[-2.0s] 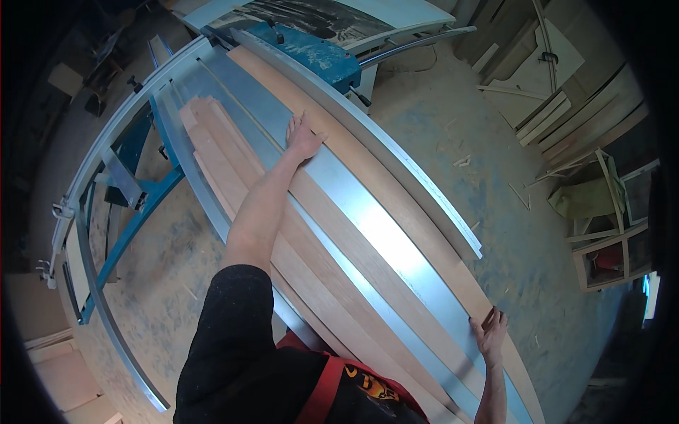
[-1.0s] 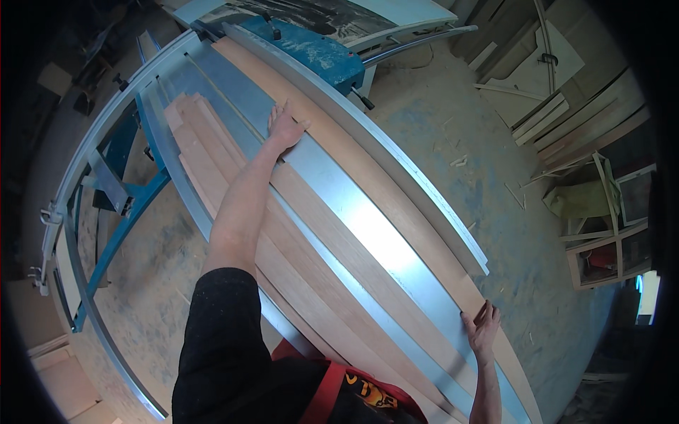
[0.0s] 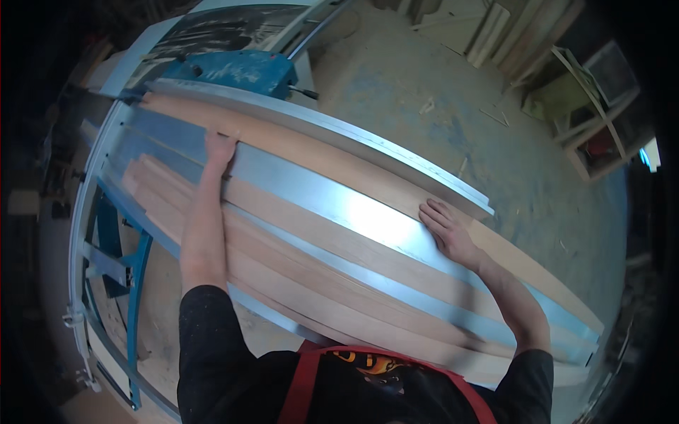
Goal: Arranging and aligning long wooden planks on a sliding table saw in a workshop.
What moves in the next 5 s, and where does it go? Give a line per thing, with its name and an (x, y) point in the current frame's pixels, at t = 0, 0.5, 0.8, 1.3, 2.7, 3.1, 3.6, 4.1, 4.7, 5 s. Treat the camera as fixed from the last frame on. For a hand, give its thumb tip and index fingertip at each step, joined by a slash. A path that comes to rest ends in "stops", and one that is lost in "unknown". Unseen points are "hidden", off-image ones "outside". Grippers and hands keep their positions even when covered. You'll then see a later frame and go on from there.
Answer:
long wooden plank: (377, 182) (431, 208) (452, 225) (364, 183) (311, 172) (331, 169) (329, 162) (319, 168) (298, 161) (277, 157)
metal sliding saw table: (345, 210) (345, 210) (345, 210) (337, 219) (286, 204) (308, 210) (305, 203) (294, 201) (283, 198) (267, 196)
left hand: (240, 132)/(217, 122) (296, 154)/(272, 139) (265, 156)/(248, 146) (266, 150)/(237, 138) (213, 143)/(195, 134) (302, 169)/(267, 153) (289, 163)/(262, 146) unknown
right hand: (433, 229)/(422, 214) (401, 207)/(389, 191) (369, 204)/(361, 191) (446, 238)/(431, 226) (365, 216)/(347, 205) (350, 201)/(330, 188) (339, 194)/(324, 181) (407, 223)/(396, 212) (368, 212)/(356, 200) (334, 197)/(321, 185)

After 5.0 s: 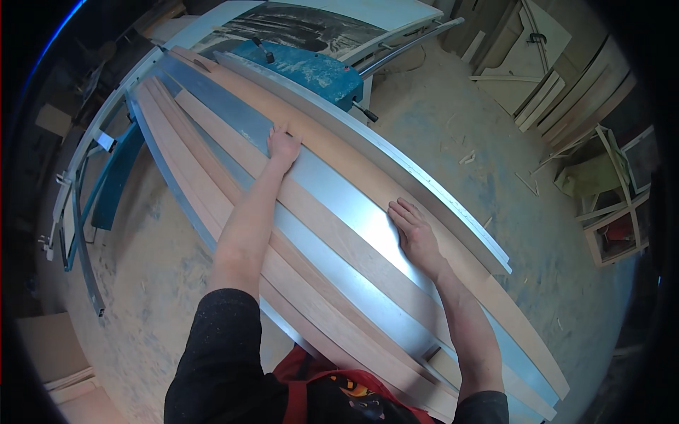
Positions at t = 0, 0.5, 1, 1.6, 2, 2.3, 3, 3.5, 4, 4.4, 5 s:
long wooden plank: (361, 172) (383, 184) (385, 191) (360, 166) (344, 155) (326, 143) (363, 154) (401, 218) (411, 209) (354, 157) (351, 152)
metal sliding saw table: (339, 201) (356, 224) (362, 218) (343, 200) (326, 186) (313, 170) (330, 172) (383, 242) (363, 245) (331, 190) (351, 196)
left hand: (304, 138)/(287, 121) (374, 195)/(351, 167) (337, 162)/(314, 139) (329, 150)/(307, 127) (315, 141)/(295, 120) (305, 132)/(286, 111) (373, 180)/(353, 154) (322, 147)/(312, 133) (275, 127)/(265, 117) (304, 128)/(290, 113) (367, 175)/(346, 150)
right hand: (400, 224)/(393, 209) (394, 217)/(384, 200) (428, 244)/(426, 233) (433, 254)/(431, 239) unknown

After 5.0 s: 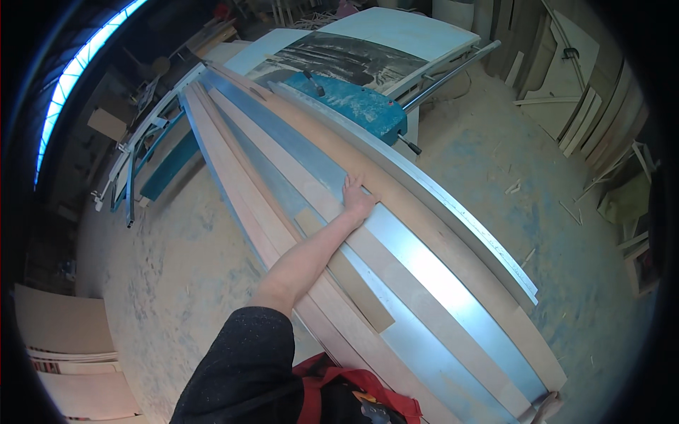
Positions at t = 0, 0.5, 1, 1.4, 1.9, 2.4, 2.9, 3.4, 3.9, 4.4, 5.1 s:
long wooden plank: (366, 175) (336, 160) (322, 151) (308, 142) (298, 135) (288, 125) (276, 120) (259, 108) (281, 110) (275, 106) (241, 92)
metal sliding saw table: (366, 217) (341, 202) (334, 193) (323, 182) (312, 175) (304, 166) (295, 157) (274, 140) hidden hidden (253, 124)
left hand: (381, 197)/(361, 173) (341, 174)/(322, 152) (334, 167)/(316, 145) (321, 156)/(301, 139) (312, 150)/(292, 135) (293, 139)/(275, 125) (278, 129)/(264, 119) (263, 117)/(253, 109) unknown
right hand: (561, 392)/(561, 392) (538, 370)/(537, 367) (532, 362)/(526, 374) (528, 348)/(525, 364) (518, 352)/(514, 367) (512, 327)/(508, 344) (494, 317)/(492, 336) (476, 298)/(472, 318) (455, 270)/(451, 292) (428, 247)/(425, 269) (388, 213)/(386, 233)

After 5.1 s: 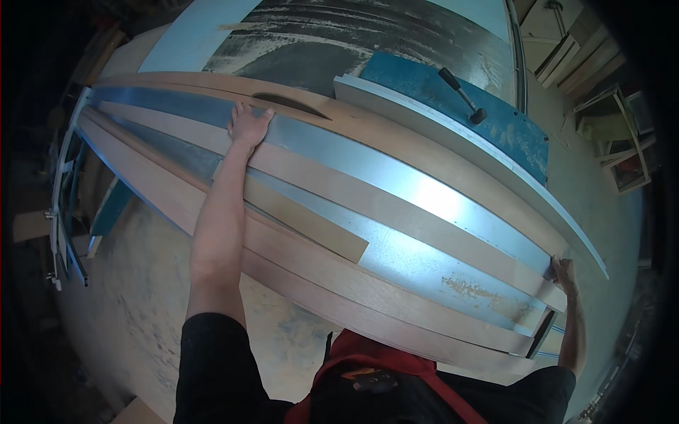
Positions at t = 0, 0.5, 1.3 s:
long wooden plank: (313, 106) (303, 104) (281, 102)
metal sliding saw table: (339, 155) (323, 157) (309, 154)
left hand: (271, 111)/(243, 102) (245, 106)/(222, 99) (211, 105)/(211, 88)
right hand: (555, 255)/(554, 270) (545, 243)/(545, 259) (525, 232)/(526, 251)

